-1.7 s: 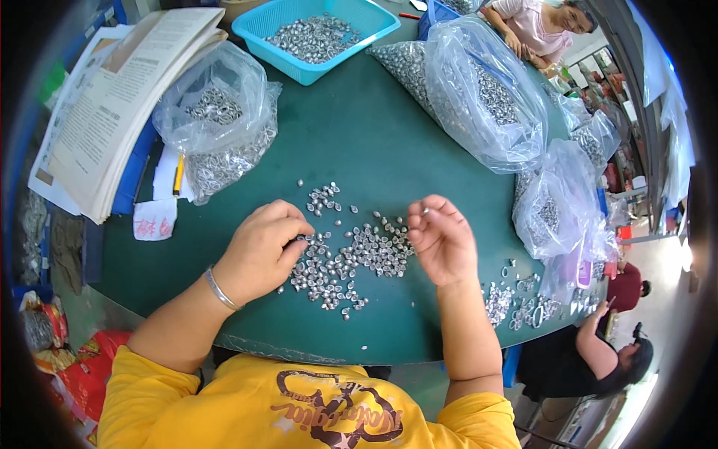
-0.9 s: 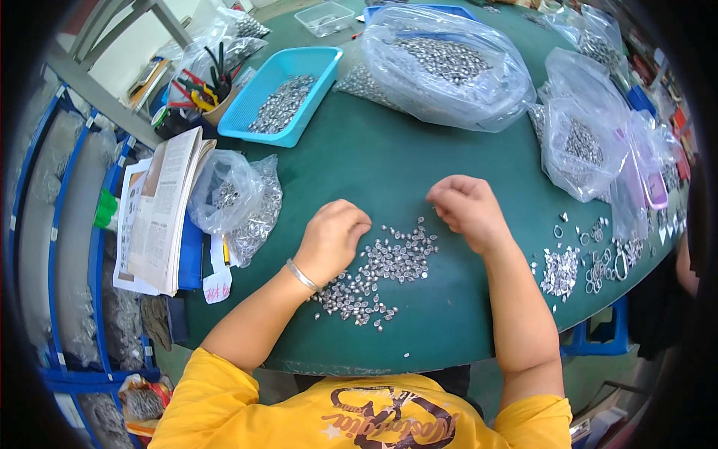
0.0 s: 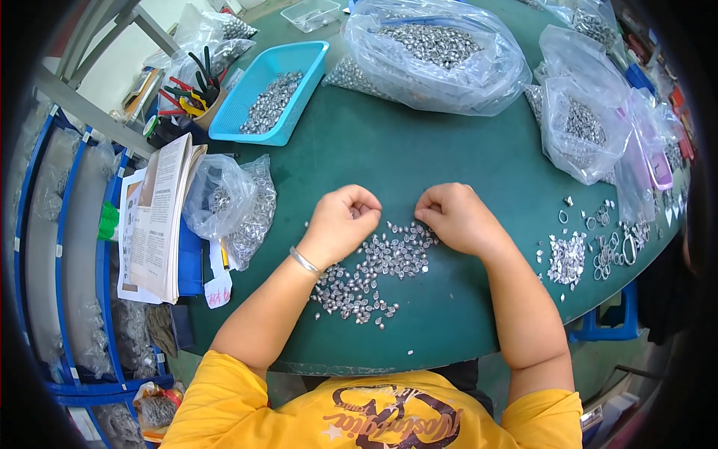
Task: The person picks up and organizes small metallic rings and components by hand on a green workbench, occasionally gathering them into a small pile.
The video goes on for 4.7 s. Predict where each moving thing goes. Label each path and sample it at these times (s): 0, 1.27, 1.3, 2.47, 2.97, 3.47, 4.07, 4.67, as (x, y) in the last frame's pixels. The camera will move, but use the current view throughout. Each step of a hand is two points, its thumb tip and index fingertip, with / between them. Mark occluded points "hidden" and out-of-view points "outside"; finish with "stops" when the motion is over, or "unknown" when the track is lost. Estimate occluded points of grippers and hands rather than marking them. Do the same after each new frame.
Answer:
small bunch of silver metal pieces: (356, 211) (365, 224) (365, 225) (376, 211) (377, 215) hidden hidden hidden
left hand: (378, 213)/(376, 208) (382, 205)/(382, 199) (385, 211)/(384, 205) (375, 197)/(385, 195) (403, 221)/(399, 218) (416, 243)/(417, 237) (416, 238)/(416, 233) (419, 234)/(420, 230)
right hand: (422, 212)/(420, 211) (416, 226)/(412, 222) (415, 221)/(410, 219) (429, 227)/(425, 223) (423, 232)/(424, 227) (441, 224)/(441, 221) (446, 216)/(446, 222) (449, 239)/(453, 231)

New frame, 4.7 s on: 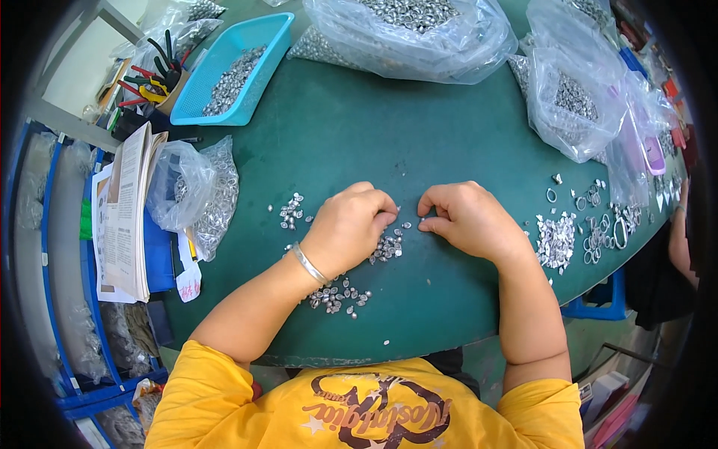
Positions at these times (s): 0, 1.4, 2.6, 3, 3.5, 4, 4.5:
left hand: (390, 215)/(391, 210) (381, 217)/(378, 212) (236, 214)/(244, 213) (275, 225)/(275, 217) (311, 231)/(308, 220) (308, 233)/(304, 230) (298, 233)/(308, 231)
right hand: (424, 220)/(428, 211) (399, 239)/(394, 232) (239, 58)/(241, 58) (320, 204)/(316, 199) (315, 211)/(310, 205) (331, 225)/(324, 218) (306, 241)/(301, 228)

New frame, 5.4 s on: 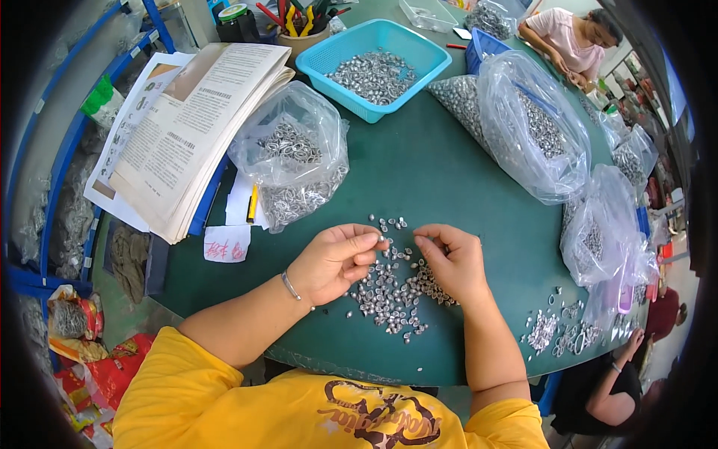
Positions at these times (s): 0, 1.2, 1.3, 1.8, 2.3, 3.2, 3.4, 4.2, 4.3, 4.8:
handful of small silver metal pieces: hidden hidden (452, 247) hidden hidden hidden (419, 240) (418, 248) (418, 249) (398, 264)
left hand: (371, 235)/(378, 236) (382, 243)/(379, 239) (364, 219)/(368, 218) (379, 252)/(376, 248) (354, 232)/(357, 224) (347, 222)/(349, 223) (345, 219)/(349, 219) (350, 211)/(344, 231) (344, 199)/(343, 225) (330, 206)/(347, 193)
right hand: (421, 241)/(419, 234) (415, 232)/(411, 231) (457, 229)/(444, 230) (427, 234)/(418, 238) (389, 249)/(391, 248) (395, 231)/(394, 233) (412, 223)/(412, 231) (389, 240)/(386, 237) (412, 228)/(408, 230) (368, 262)/(368, 261)

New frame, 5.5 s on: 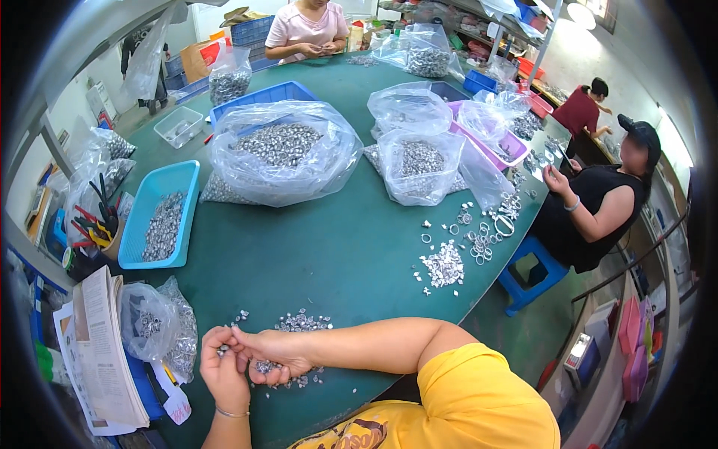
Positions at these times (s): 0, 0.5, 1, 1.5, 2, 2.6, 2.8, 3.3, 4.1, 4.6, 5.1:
handful of small silver metal pieces: (265, 366) (257, 356) hidden hidden hidden (417, 213) (402, 211) (414, 194) hidden hidden hidden
left hand: (230, 352)/(227, 334) (253, 365)/(241, 331) (214, 349)/(204, 327) (212, 343)/(205, 324) (218, 343)/(213, 324) (224, 341)/(221, 326) (225, 340)/(224, 325) (223, 340)/(224, 327) (232, 334)/(230, 320) (223, 327)/(221, 315) (229, 322)/(230, 319)
right hand: (234, 324)/(242, 368) (229, 324)/(241, 352) (268, 241)/(276, 278) (492, 191)/(484, 185) (525, 230)/(524, 222) (418, 189)/(403, 182) (418, 192)/(397, 173) (420, 168)/(412, 182) (451, 122)/(445, 121) (260, 308)/(254, 306) (256, 309)/(250, 308)

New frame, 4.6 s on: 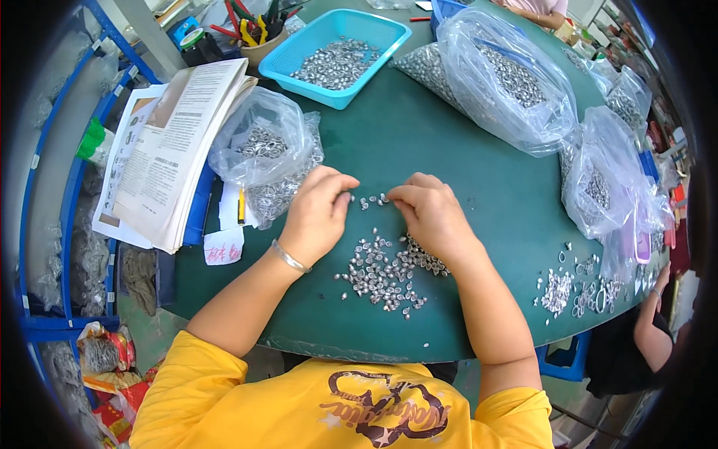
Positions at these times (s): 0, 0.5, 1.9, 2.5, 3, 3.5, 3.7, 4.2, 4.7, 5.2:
left hand: (343, 195)/(352, 183) (353, 195)/(355, 191) (354, 203)/(355, 199) (326, 175)/(327, 171) (357, 206)/(358, 197) (363, 202)/(367, 201) (357, 200)/(367, 199) (366, 198)/(375, 197) (355, 190)/(357, 188) (370, 220)/(370, 214)
right hand: (399, 203)/(393, 196) (390, 200)/(384, 195) (379, 201)/(378, 195) (368, 207)/(361, 198) (379, 209)/(379, 202) (395, 207)/(392, 200) (390, 207)/(390, 196) (383, 205)/(380, 199) (372, 173)/(371, 177) (396, 230)/(391, 222)

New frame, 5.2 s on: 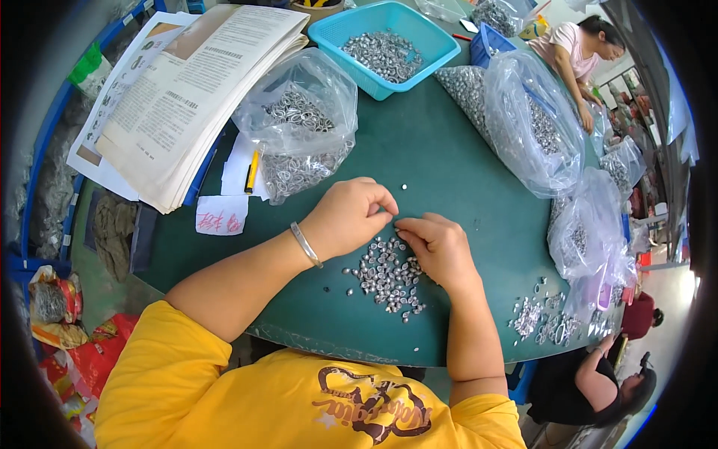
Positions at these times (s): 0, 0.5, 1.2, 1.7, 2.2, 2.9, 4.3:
left hand: (388, 217)/(390, 212) (392, 222)/(388, 221) (387, 234)/(385, 229) (386, 224)/(389, 219) (390, 235)/(389, 230) (384, 203)/(390, 202) (414, 239)/(415, 236)
right hand: (408, 233)/(404, 223) (412, 243)/(411, 237) (408, 240)/(406, 239) (437, 230)/(429, 231) (428, 232)/(423, 235) (467, 220)/(457, 218) (435, 228)/(429, 228)

